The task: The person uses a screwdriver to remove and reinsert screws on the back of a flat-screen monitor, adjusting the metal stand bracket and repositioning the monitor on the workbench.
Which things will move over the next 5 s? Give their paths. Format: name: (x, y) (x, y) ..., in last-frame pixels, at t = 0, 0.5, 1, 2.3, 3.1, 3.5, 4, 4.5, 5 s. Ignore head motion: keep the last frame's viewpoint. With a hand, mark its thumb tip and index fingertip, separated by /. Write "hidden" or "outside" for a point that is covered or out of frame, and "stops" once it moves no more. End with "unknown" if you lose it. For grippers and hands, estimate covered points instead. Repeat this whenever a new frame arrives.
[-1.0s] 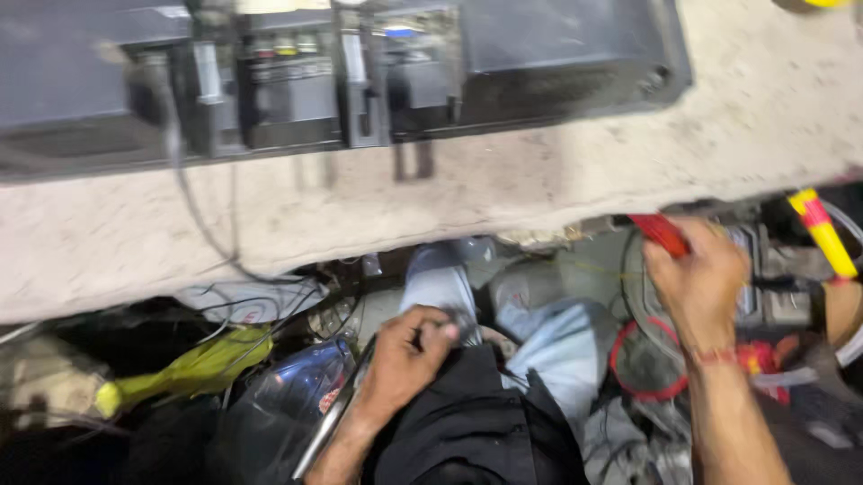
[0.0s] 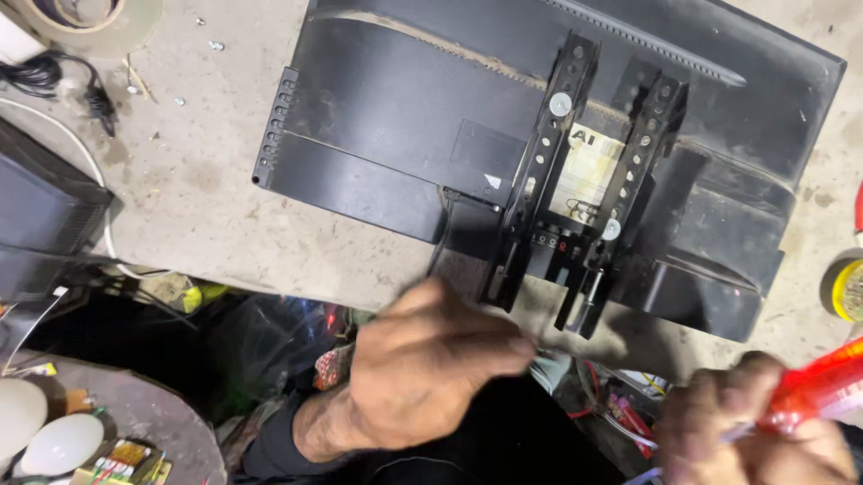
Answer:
red-handled screwdriver: (782, 408) (858, 398) outside (789, 112) (790, 117) (749, 41) (774, 203) (764, 127) (743, 150)
black flat-screen monitor with metal bracket: (553, 155) (553, 155) (553, 155) (539, 144) (530, 144) (527, 144) (519, 137) (542, 126) (542, 126)
small metal screw: hidden (550, 315) (541, 289) (535, 190) (539, 187) (535, 187) (531, 191) hidden hidden
left hand: (516, 370)/(516, 355) (531, 314)/(548, 311) (528, 289)/(547, 288) (520, 279)/(479, 299) (522, 283)/(474, 303) (522, 283)/(471, 300) (525, 280)/(478, 295) (558, 170)/(572, 182) (535, 171)/(566, 189)
right hand: (823, 457)/(731, 412) (742, 346)/(749, 344) (703, 355)/(721, 342) (623, 156)/(647, 139) (618, 160)/(638, 146) (606, 135)/(626, 112) (581, 190)/(629, 180) (643, 179)/(746, 104) (791, 195)/(823, 116)

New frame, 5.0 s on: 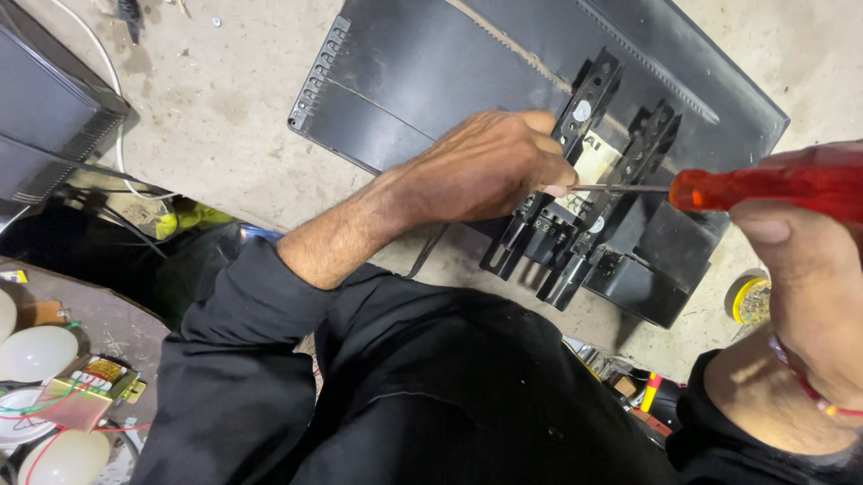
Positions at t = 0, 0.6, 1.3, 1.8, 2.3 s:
red-handled screwdriver: (708, 190) (717, 197) (716, 193) (691, 194) hidden
left hand: (542, 168)/(564, 188) (549, 173)/(557, 189) (541, 175)/(556, 189) outside (416, 79)/(400, 17)
right hand: (731, 229)/(763, 178) (774, 238)/(777, 213) (770, 228)/(781, 201) (735, 216)/(735, 167) unknown

